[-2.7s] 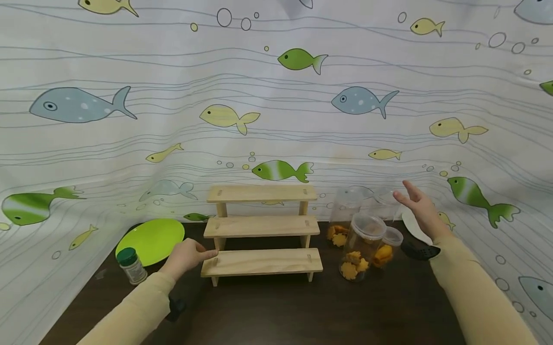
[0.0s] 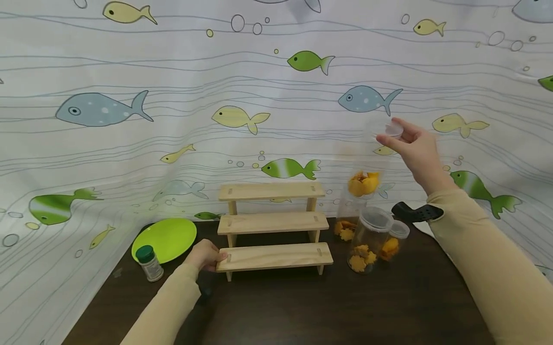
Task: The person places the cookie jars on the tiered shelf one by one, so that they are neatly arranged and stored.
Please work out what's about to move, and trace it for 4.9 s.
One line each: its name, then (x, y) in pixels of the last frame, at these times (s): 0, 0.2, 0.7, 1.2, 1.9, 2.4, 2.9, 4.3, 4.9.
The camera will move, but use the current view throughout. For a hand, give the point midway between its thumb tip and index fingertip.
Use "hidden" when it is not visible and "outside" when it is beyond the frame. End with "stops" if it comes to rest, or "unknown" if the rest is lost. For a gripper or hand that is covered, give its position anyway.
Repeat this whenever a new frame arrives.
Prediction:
tall clear jar with yellow-orange cookies: (372, 159) (352, 158) (316, 158) (284, 166) (258, 165) stops
right hand: (385, 127) (363, 124) (322, 124) (284, 133) (257, 132) (259, 132) (277, 137) (377, 185) (369, 197)

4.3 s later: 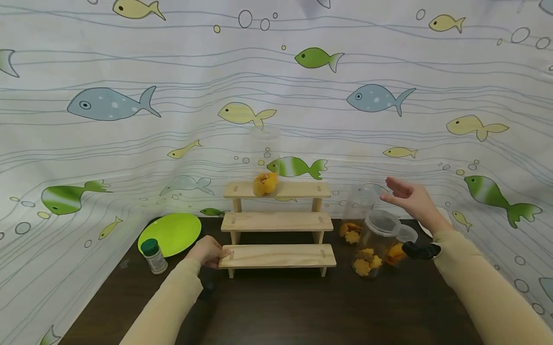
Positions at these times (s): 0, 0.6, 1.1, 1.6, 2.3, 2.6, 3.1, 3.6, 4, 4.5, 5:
tall clear jar with brown and orange cookies: (357, 215) (357, 215) (357, 214) (356, 213) (361, 209) (365, 205) (372, 189) (365, 174) (345, 163) (321, 161) (306, 164)
right hand: (384, 187) (376, 199) (367, 200) (365, 199) (376, 193) (382, 187) (390, 169) (377, 152) (354, 140) (328, 136) (313, 139)

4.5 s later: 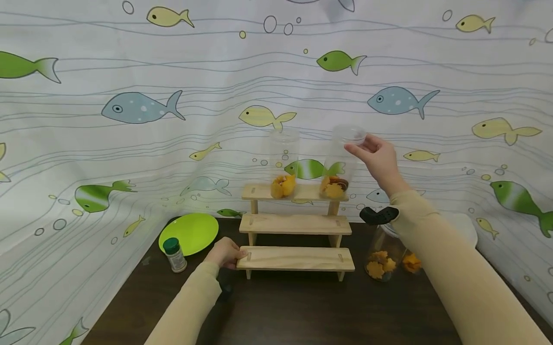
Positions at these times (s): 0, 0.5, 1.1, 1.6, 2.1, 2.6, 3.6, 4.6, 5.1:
tall clear jar with brown and orange cookies: (341, 164) (325, 167) stops
right hand: (348, 139) (333, 142) (331, 139) (333, 139) (346, 143) (373, 159) (393, 208) (400, 224) (401, 222)

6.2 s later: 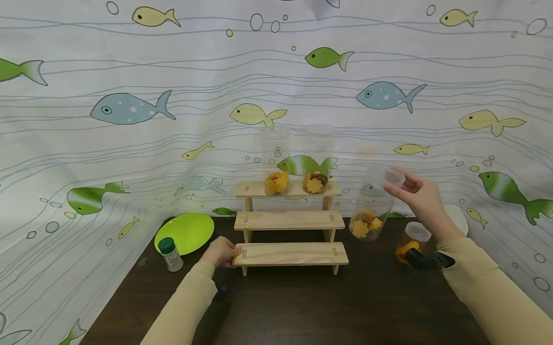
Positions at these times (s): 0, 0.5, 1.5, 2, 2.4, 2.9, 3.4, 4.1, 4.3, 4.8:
clear jar with leaf-shaped cookies: (375, 204) (351, 198) (295, 194) (279, 194) stops
right hand: (388, 177) (360, 170) (297, 167) (280, 165) (276, 166) (281, 166) (295, 175) (342, 190) (354, 193) (385, 204)

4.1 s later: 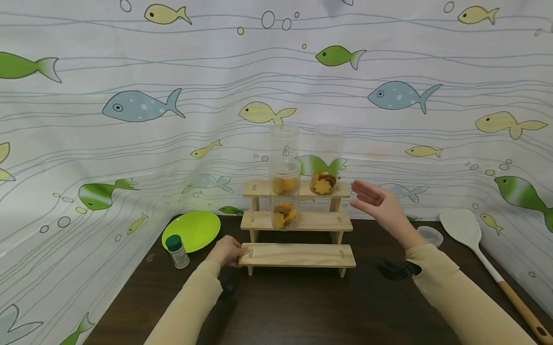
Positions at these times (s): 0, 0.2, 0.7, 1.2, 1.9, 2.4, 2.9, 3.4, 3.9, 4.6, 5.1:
small clear jar with orange cookies: (427, 241) (427, 241) (427, 241) (427, 241) (427, 249) (426, 249) (420, 246) (406, 231) (377, 216) (335, 204) (325, 205)
right hand: (352, 191) (363, 195) (396, 207) (436, 218) (432, 234) (432, 236) (426, 232) (413, 215) (386, 199) (342, 189) (331, 189)

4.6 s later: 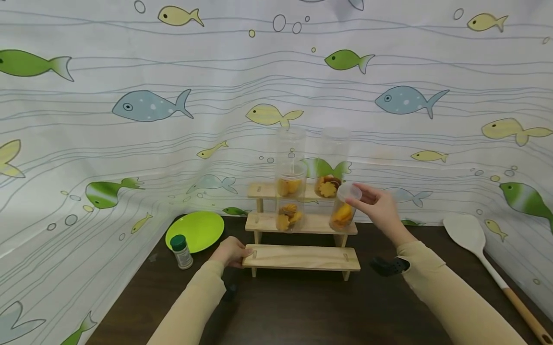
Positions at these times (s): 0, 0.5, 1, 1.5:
small clear jar with orange cookies: (345, 207) (335, 208) stops
right hand: (348, 192) (337, 192) stops

